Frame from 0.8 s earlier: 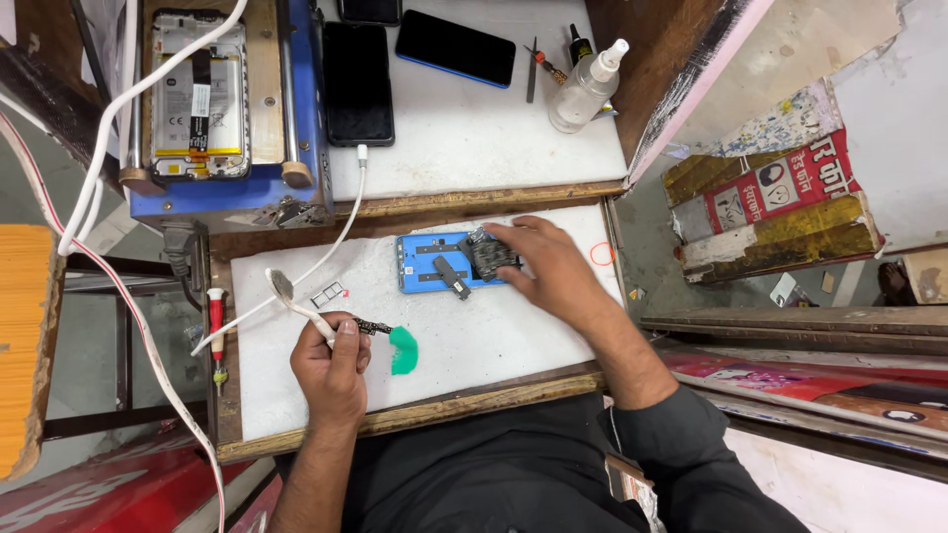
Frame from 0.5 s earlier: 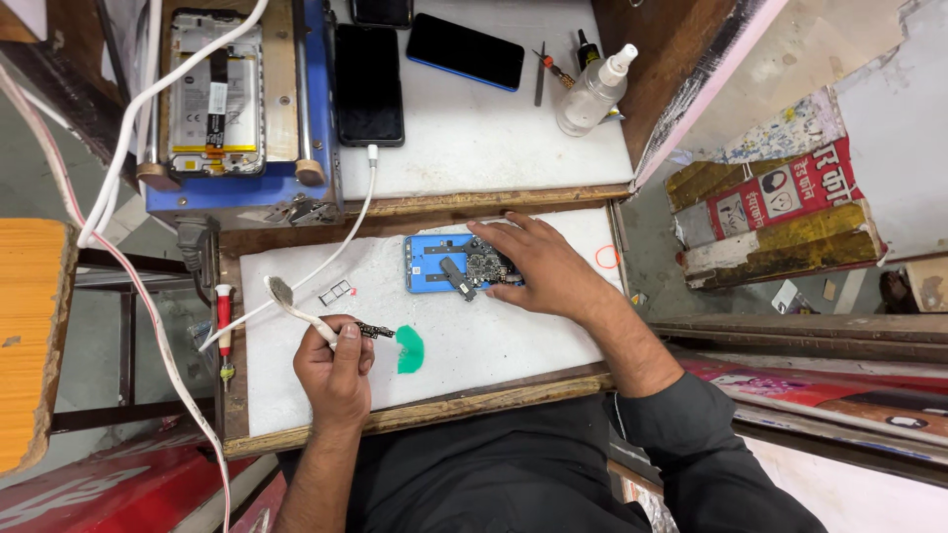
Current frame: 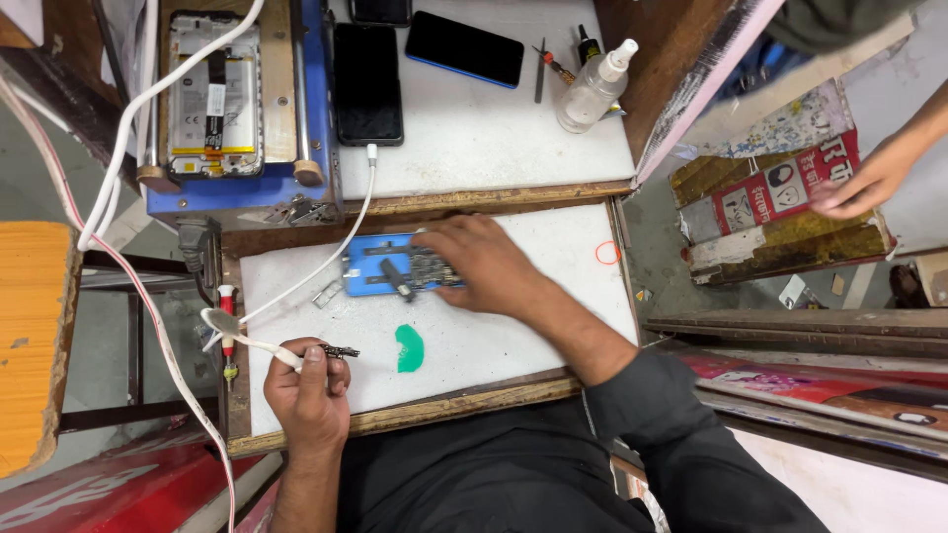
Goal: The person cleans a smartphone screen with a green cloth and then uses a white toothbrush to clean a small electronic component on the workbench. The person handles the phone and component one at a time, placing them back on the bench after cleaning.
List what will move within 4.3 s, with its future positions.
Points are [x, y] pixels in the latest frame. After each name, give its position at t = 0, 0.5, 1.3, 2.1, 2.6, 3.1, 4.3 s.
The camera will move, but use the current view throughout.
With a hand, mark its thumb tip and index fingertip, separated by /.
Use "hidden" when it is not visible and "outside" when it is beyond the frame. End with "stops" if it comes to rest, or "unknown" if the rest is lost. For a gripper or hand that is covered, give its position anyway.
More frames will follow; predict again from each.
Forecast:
white toothbrush: [264, 346] [303, 340] [303, 345] [373, 319] [470, 297] [473, 301] [499, 306]
small black circuit board: [339, 351] [362, 345] [363, 348] [415, 343] [494, 323] [490, 285] [524, 280]
opened blue phone with loose motherboard: [403, 264] [372, 259] stops
left hand: [314, 352]/[318, 349] [340, 348]/[343, 348] [342, 350]/[344, 348] [396, 337]/[398, 337] [451, 338]/[447, 303] [449, 351]/[461, 308] [483, 349]/[486, 309]
right hand: [439, 292]/[414, 236] [522, 298]/[516, 284] [402, 321]/[407, 315] [430, 329]/[408, 319] [528, 270]/[484, 265] [526, 230]/[493, 232] [553, 236]/[536, 225]

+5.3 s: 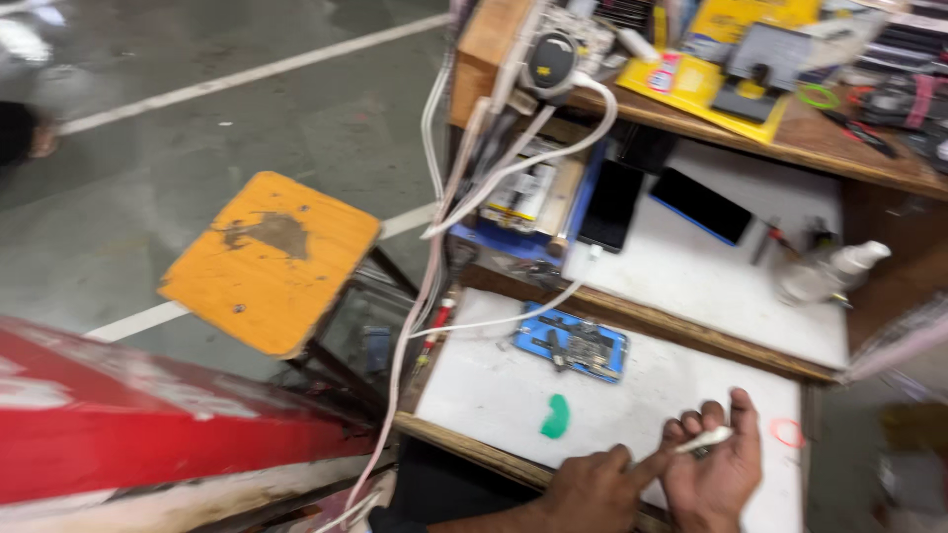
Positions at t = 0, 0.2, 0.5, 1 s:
white toothbrush: [687, 446] [668, 496] [649, 450] [673, 465]
small black circuit board: [705, 446] [708, 487] [690, 467] [676, 484]
left hand: [630, 498]/[662, 451] [612, 525]/[627, 511] [644, 484]/[640, 449] [663, 493]/[659, 481]
right hand: [749, 410]/[733, 398] [762, 455]/[743, 436] [764, 456]/[721, 418] [754, 467]/[701, 421]

